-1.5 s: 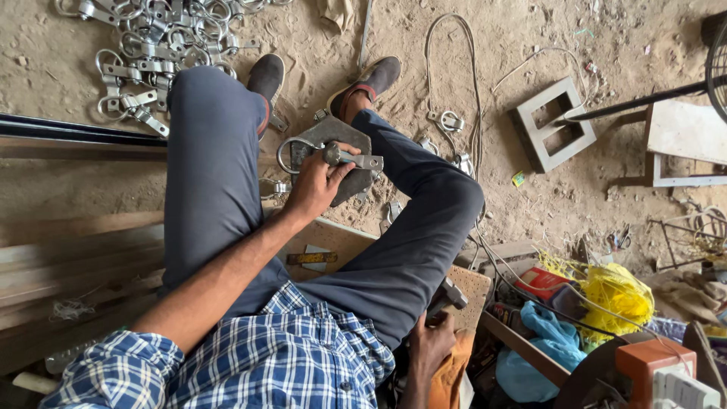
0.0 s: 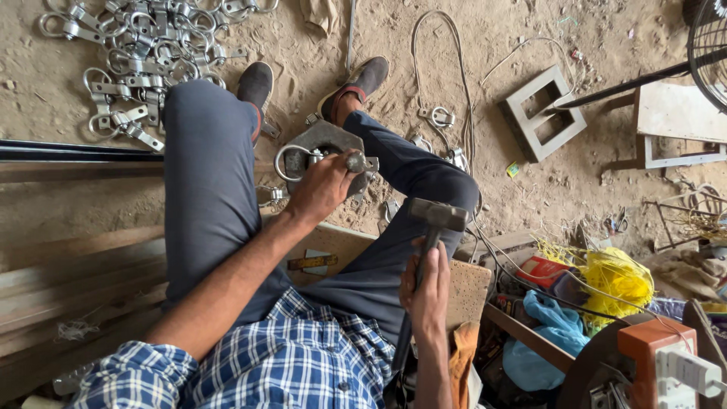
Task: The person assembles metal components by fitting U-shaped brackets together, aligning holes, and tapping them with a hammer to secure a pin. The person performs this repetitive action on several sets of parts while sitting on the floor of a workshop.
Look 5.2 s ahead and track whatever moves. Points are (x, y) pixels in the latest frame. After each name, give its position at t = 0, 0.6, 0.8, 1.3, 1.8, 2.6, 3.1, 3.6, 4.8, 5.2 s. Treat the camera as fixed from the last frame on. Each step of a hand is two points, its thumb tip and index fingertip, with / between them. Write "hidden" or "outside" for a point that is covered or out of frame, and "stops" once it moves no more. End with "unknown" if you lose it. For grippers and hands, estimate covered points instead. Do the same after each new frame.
hammer with dark handle: (431, 241) (567, 338) (387, 181) (435, 269) (437, 257) (424, 251) (429, 256) (423, 251) (433, 250) (423, 248)
steel punch: (354, 164) (365, 153) (351, 153) (324, 148) (329, 157) (342, 159) (348, 164) (348, 162) (325, 157) (344, 161)
metal bracket with ring: (336, 162) (319, 152) (315, 152) (348, 167) (350, 164) (352, 165) (326, 160) (324, 157) (350, 161) (328, 157)
left hand: (359, 164)/(360, 156) (362, 166)/(362, 150) (358, 162)/(356, 157) (341, 156)/(343, 148) (350, 168)/(349, 159) (358, 170)/(358, 158) (359, 172)/(360, 159) (358, 171)/(362, 159) (349, 164)/(350, 155) (357, 170)/(358, 157)
right hand: (435, 251)/(413, 246) (475, 256)/(455, 252) (381, 207)/(400, 192) (447, 273)/(418, 271) (450, 264)/(418, 263) (435, 259)/(408, 260) (439, 260)/(412, 260) (435, 260)/(409, 259) (446, 258)/(414, 256) (425, 256)/(406, 261)

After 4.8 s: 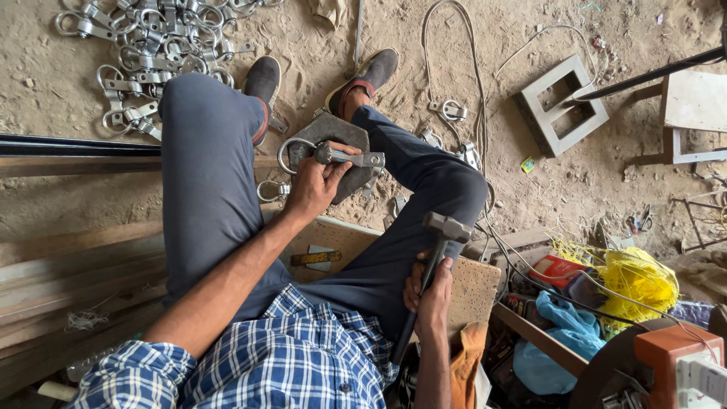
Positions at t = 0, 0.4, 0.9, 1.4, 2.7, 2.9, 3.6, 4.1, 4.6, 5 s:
hammer with dark handle: (438, 250) (429, 248) (497, 232) (417, 249) (432, 262) (428, 260) (556, 349) (422, 258) stops
steel punch: (328, 155) (348, 158) (364, 164) (380, 173) (339, 152) (350, 155) (371, 151) (345, 148) (335, 149) (345, 150)
metal bracket with ring: (353, 159) (332, 155) (320, 161) (337, 167) (354, 157) (334, 155) (322, 151) (332, 158) (352, 164) (359, 160)
left hand: (352, 162)/(354, 153) (361, 168)/(362, 155) (364, 169)/(365, 152) (365, 176)/(378, 163) (358, 159)/(359, 149) (363, 164)/(361, 148) (367, 159)/(370, 146) (360, 157)/(361, 148) (358, 155)/(357, 145) (363, 161)/(362, 148)
right hand: (452, 259)/(419, 256) (430, 257)/(411, 261) (466, 255)/(462, 257) (408, 262)/(415, 256) (438, 269)/(413, 268) (434, 269)/(408, 263) (443, 240)/(442, 240) (426, 271)/(411, 267) (424, 275)/(410, 264) (431, 276)/(412, 266)

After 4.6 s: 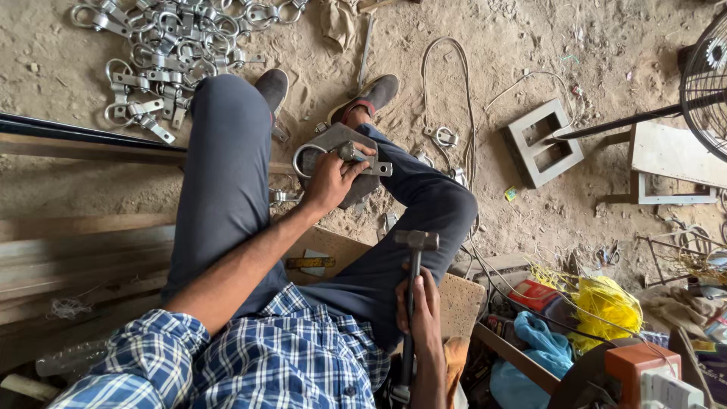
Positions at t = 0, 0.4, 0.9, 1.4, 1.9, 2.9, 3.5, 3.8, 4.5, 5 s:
hammer with dark handle: (415, 265) (420, 264) (503, 246) (397, 203) (401, 254) (395, 190) (391, 190) (392, 188) (392, 193) (410, 207)
steel punch: (350, 152) (358, 154) (376, 163) (369, 153) (366, 160) (282, 148) (285, 151) (290, 150) (287, 154) (276, 137)
metal bracket with ring: (363, 167) (370, 165) (336, 162) (329, 154) (336, 165) (350, 171) (346, 171) (347, 171) (347, 174) (344, 166)
left hand: (370, 160)/(370, 151) (373, 165)/(373, 154) (372, 170)/(374, 145) (373, 166)/(373, 158) (372, 170)/(368, 160) (318, 156)/(310, 160) (319, 158)/(311, 167) (320, 158)/(308, 167) (318, 161)/(297, 166) (306, 158)/(291, 156)
right hand: (419, 275)/(406, 264) (425, 276)/(408, 267) (441, 260)/(460, 247) (387, 218)/(391, 221) (392, 262)/(388, 275) (377, 203)/(384, 188) (375, 203)/(380, 189) (374, 205)/(380, 188) (376, 207)/(381, 192) (393, 213)/(399, 204)

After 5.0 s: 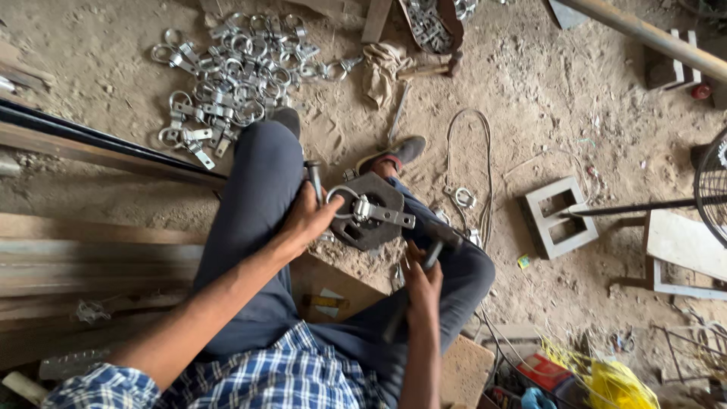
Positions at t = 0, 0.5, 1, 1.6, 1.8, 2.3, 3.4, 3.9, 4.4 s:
hammer with dark handle: (432, 257) (453, 275) stops
steel punch: (315, 180) (340, 158) (355, 171) stops
left hand: (339, 201)/(325, 198) (356, 169)/(354, 180) (370, 184)/(364, 194) (370, 188)/(361, 196) stops
right hand: (414, 261)/(420, 252) (440, 291)/(438, 277) stops

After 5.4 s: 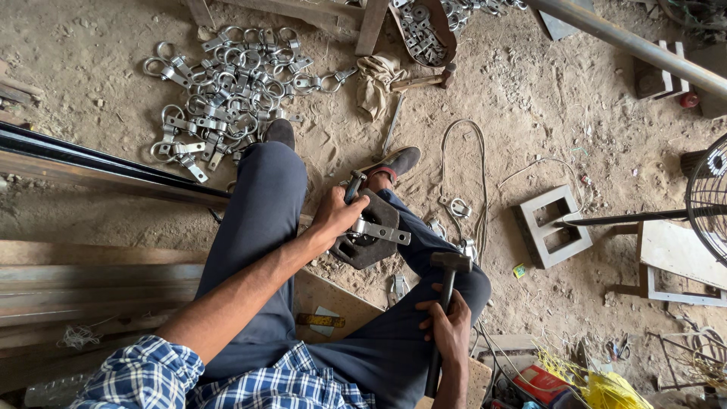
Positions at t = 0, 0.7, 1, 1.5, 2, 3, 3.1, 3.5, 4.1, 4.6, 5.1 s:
left hand: (366, 200)/(356, 210) (365, 199)/(357, 209) (366, 199)/(356, 210) (365, 199)/(357, 210) (367, 199)/(358, 209) (367, 198)/(359, 210) (368, 197)/(359, 208) (367, 198)/(358, 209) (368, 196)/(357, 207) (364, 189)/(356, 186) (363, 195)/(360, 191)

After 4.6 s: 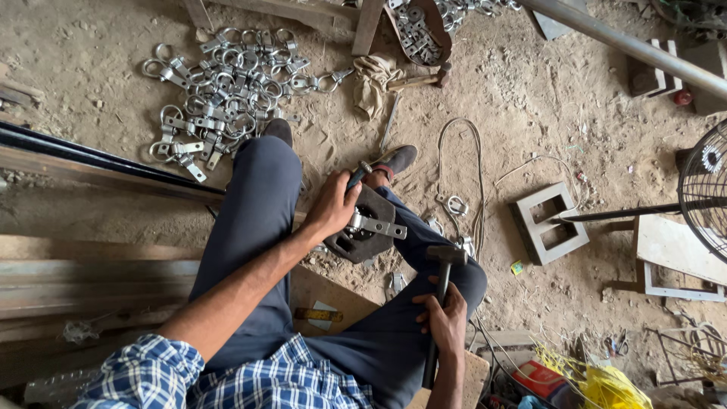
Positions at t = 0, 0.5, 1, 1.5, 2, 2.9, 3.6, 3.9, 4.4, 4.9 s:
left hand: (359, 184)/(351, 182) (359, 190)/(356, 186) (362, 191)/(358, 187) (364, 192)/(356, 186) (363, 191)/(356, 184) (366, 189)/(360, 179) stops

